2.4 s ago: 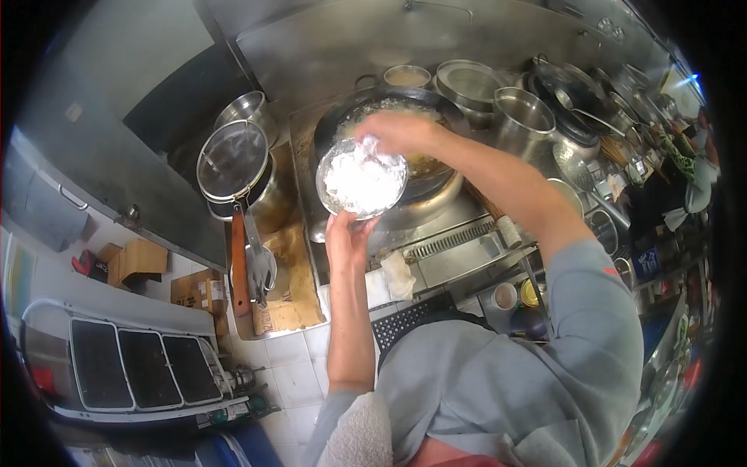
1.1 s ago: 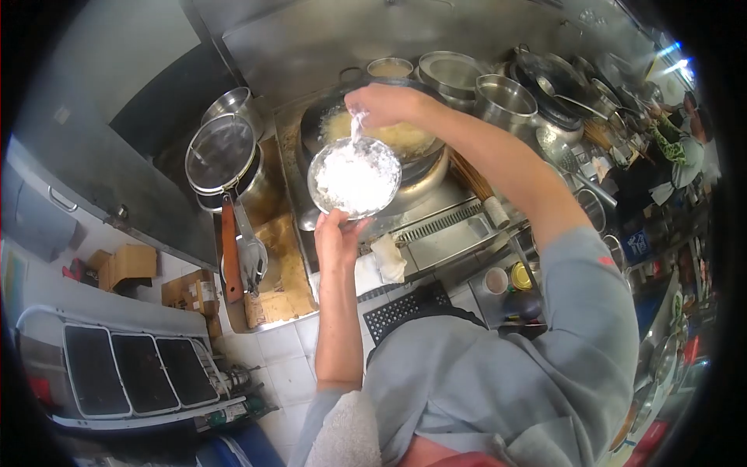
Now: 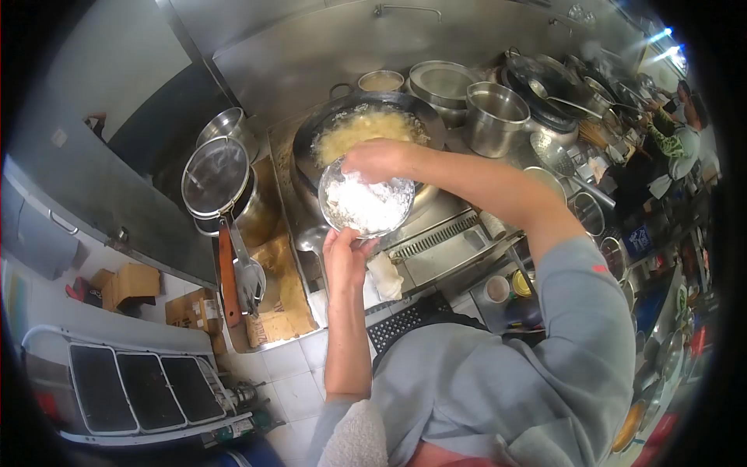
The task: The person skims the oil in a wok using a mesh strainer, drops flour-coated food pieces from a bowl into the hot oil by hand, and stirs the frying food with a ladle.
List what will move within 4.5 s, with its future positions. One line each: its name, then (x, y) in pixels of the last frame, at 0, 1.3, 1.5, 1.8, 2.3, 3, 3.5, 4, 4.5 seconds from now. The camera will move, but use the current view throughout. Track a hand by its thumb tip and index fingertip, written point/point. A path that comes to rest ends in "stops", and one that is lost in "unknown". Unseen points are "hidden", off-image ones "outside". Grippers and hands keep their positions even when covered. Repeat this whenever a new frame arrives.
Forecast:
steel bowl of flour-coated food: (365, 197) (351, 200) (358, 202) (359, 200) (341, 201) (351, 207) (353, 191) (347, 191) (336, 194)
flour-coated food piece: hidden hidden hidden hidden hidden hidden (347, 168) (345, 165) (381, 94)
left hand: (353, 229)/(352, 217) (340, 237)/(338, 224) (349, 237)/(347, 225) (349, 233)/(347, 219) (334, 239)/(328, 223) (343, 242)/(341, 232) (345, 226)/(341, 212) (339, 227)/(334, 210) (329, 232)/(321, 213)
right hand: (367, 175)/(353, 173) (356, 141)/(339, 140) (359, 175)/(352, 174) (361, 168)/(355, 163) (416, 121)/(412, 118) (368, 218)/(346, 206) (357, 182)/(344, 170) (355, 169)/(336, 163) (384, 87)/(381, 84)

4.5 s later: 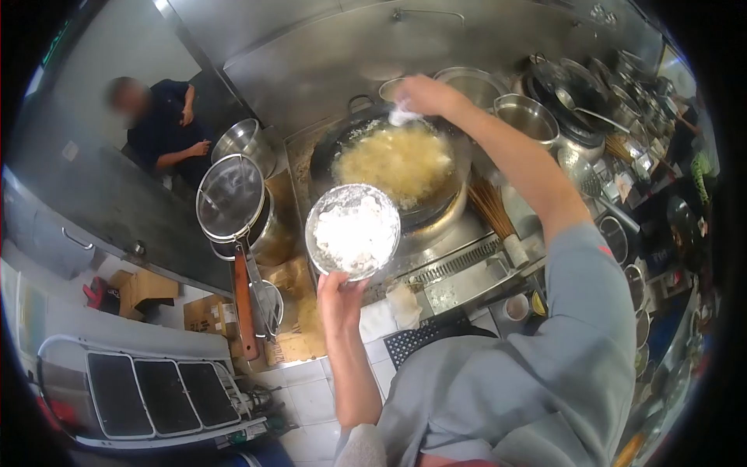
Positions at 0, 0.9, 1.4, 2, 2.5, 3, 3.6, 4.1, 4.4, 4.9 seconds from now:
steel bowl of flour-coated food: (353, 232) (363, 244) (361, 257) (339, 262) (359, 256) (355, 246) (355, 250) (347, 257) (349, 255) (381, 249)
flour-coated food piece: hidden hidden hidden hidden hidden hidden (342, 207) (365, 152) hidden hidden
left hand: (344, 275)/(337, 251) (353, 282)/(352, 267) (351, 295)/(347, 276) (331, 302)/(328, 285) (353, 291)/(351, 278) (349, 282)/(347, 269) (347, 286)/(342, 267) (342, 297)/(337, 278) (343, 296)/(338, 276) (368, 284)/(369, 269)
right hand: (405, 108)/(401, 105) (370, 232)/(351, 221) (372, 191)/(359, 188) (401, 153)/(393, 149) (380, 231)/(361, 227) (378, 231)/(366, 230) (355, 209)/(341, 201) (361, 141)/(361, 137) (337, 108)/(334, 107) (377, 260)/(354, 238)

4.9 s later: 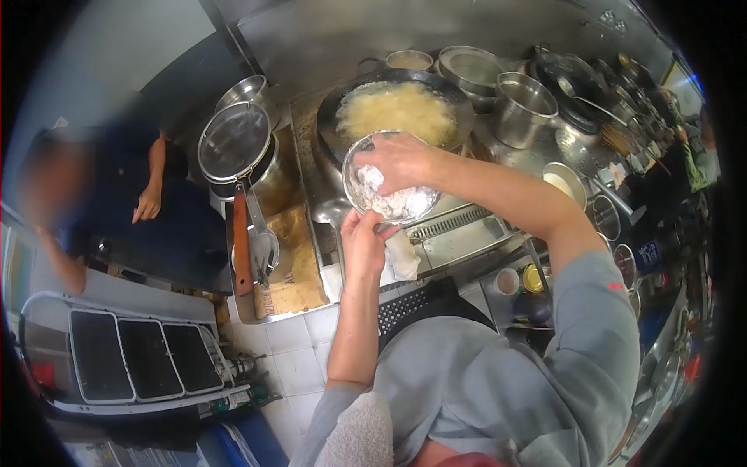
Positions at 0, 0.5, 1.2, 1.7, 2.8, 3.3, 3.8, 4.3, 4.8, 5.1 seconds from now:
steel bowl of flour-coated food: (391, 179) (382, 167) (378, 161) (381, 160) (366, 168) (374, 161) (357, 170) (367, 172) (374, 170) (349, 170)
flour-coated food piece: hidden hidden hidden hidden hidden (367, 139) (397, 98) hidden hidden hidden
flour-coated food piece: hidden hidden hidden hidden hidden hidden hidden hidden (366, 156) (403, 87)
left hand: (377, 213)/(378, 199) (370, 199)/(370, 185) (367, 192)/(366, 177) (368, 191)/(367, 175) (356, 205)/(356, 192) (366, 195)/(361, 177) (351, 205)/(343, 187) (357, 209)/(357, 196) (363, 202)/(360, 189) (343, 205)/(335, 188)
right hand: (386, 190)/(365, 166) (378, 184)/(354, 166) (373, 149)/(361, 144) (382, 149)/(367, 143) (375, 166)/(357, 156) (379, 138)/(365, 119) (394, 94)/(386, 87) (363, 125)/(350, 120) (374, 143)/(362, 144) (405, 79)/(403, 80)

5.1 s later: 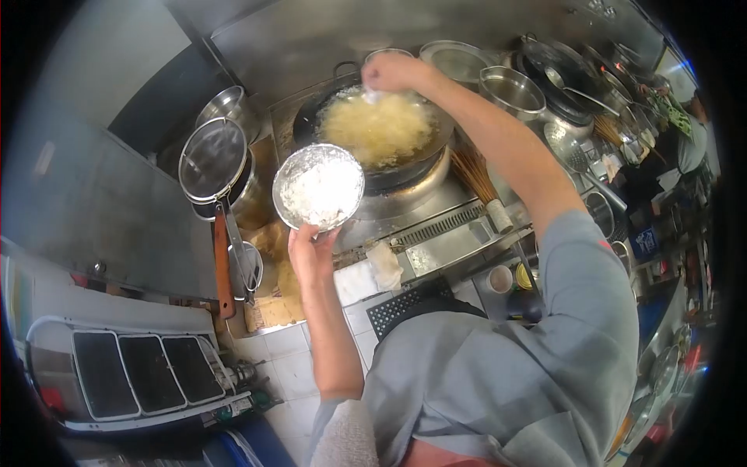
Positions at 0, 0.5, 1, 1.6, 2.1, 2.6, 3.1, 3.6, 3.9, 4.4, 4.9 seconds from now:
steel bowl of flour-coated food: (319, 189) (315, 227) (324, 300) (325, 375) (315, 407) (308, 405) (309, 418) (308, 413) (312, 401) (310, 384) (313, 354)
flour-coated food piece: hidden hidden hidden hidden hidden hidden hidden (294, 391) (297, 369) (301, 363) (256, 202)
left hand: (314, 226)/(307, 208) (314, 268)/(317, 254) (331, 322)/(328, 318) (337, 390)/(338, 395) (326, 419)/(323, 416) (320, 418)/(318, 417) (322, 427)/(320, 426) (322, 425)/(322, 426) (325, 413)/(325, 414) (324, 400)/(321, 394) (325, 374)/(326, 374)
right hand: (373, 87)/(372, 87) (360, 114)/(355, 108) (352, 302)/(321, 315) (341, 362)/(320, 372) (319, 380)/(298, 382) (315, 371)/(296, 376) (308, 370)/(289, 374) (305, 386)/(286, 387) (311, 363)/(285, 362) (315, 353)/(292, 353) (264, 198)/(254, 192)

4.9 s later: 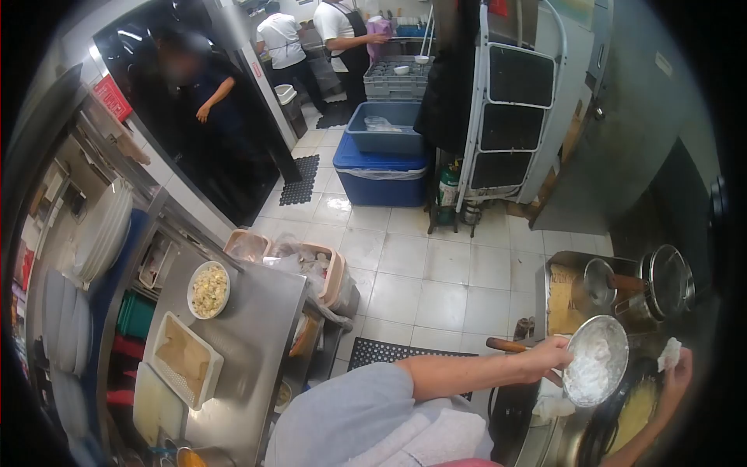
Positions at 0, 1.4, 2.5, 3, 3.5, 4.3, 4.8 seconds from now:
steel bowl of flour-coated food: (595, 361) (586, 341) (603, 394) (601, 387) (611, 401) (633, 418) (638, 400)
flour-coated food piece: hidden hidden hidden hidden hidden (641, 404) (607, 461)
left hand: (573, 360)/(570, 359) (561, 348)/(571, 330) (582, 393)/(590, 391) (585, 383)/(586, 383) (592, 397)/(597, 396) (617, 416)/(625, 408) (624, 397)/(631, 389)
right hand: (670, 360)/(673, 354) (638, 398)/(640, 395) (609, 395)/(618, 384) (635, 416)/(638, 411) (614, 403)/(622, 396) (639, 408)/(644, 400) (614, 462)/(619, 459)

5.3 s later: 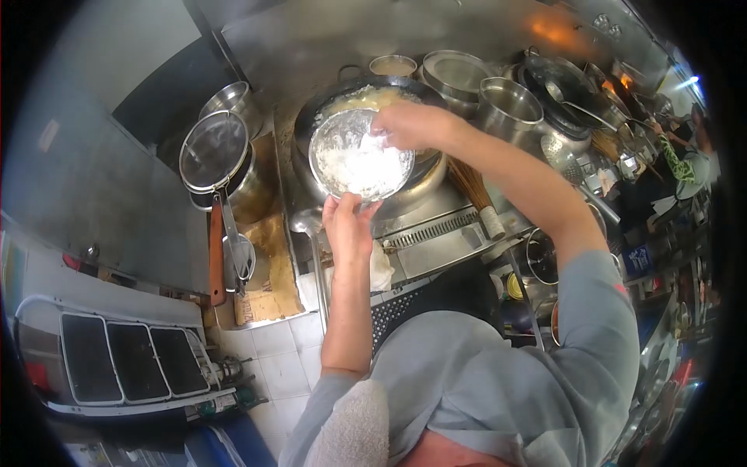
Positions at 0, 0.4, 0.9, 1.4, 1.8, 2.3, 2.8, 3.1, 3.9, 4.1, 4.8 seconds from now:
steel bowl of flour-coated food: (361, 156) (372, 148) (361, 154) (318, 202) (312, 217) (340, 184) (322, 196) (323, 197) (329, 198) (322, 196) (334, 188)
flour-coated food piece: hidden hidden (352, 111) (379, 129) hidden hidden hidden hidden hidden hidden hidden
flour-coated food piece: hidden hidden hidden hidden hidden (319, 182) (385, 114) hidden hidden hidden hidden
left hand: (355, 197)/(349, 182) (368, 185)/(362, 176) (361, 192)/(352, 181) (316, 240)/(307, 222) (305, 255)/(302, 238) (333, 222)/(329, 208) (317, 234)/(308, 217) (318, 236)/(313, 219) (324, 231)/(321, 219) (319, 231)/(315, 218) (327, 225)/(323, 210)
right hand: (385, 144)/(376, 135) (367, 153)/(352, 149) (360, 125)/(349, 120) (386, 123)/(380, 122) (366, 123)/(361, 122) (329, 185)/(316, 177) (388, 112)/(383, 109) (368, 107)/(360, 105) (334, 187)/(318, 179) (339, 194)/(320, 184) (339, 186)/(334, 177)

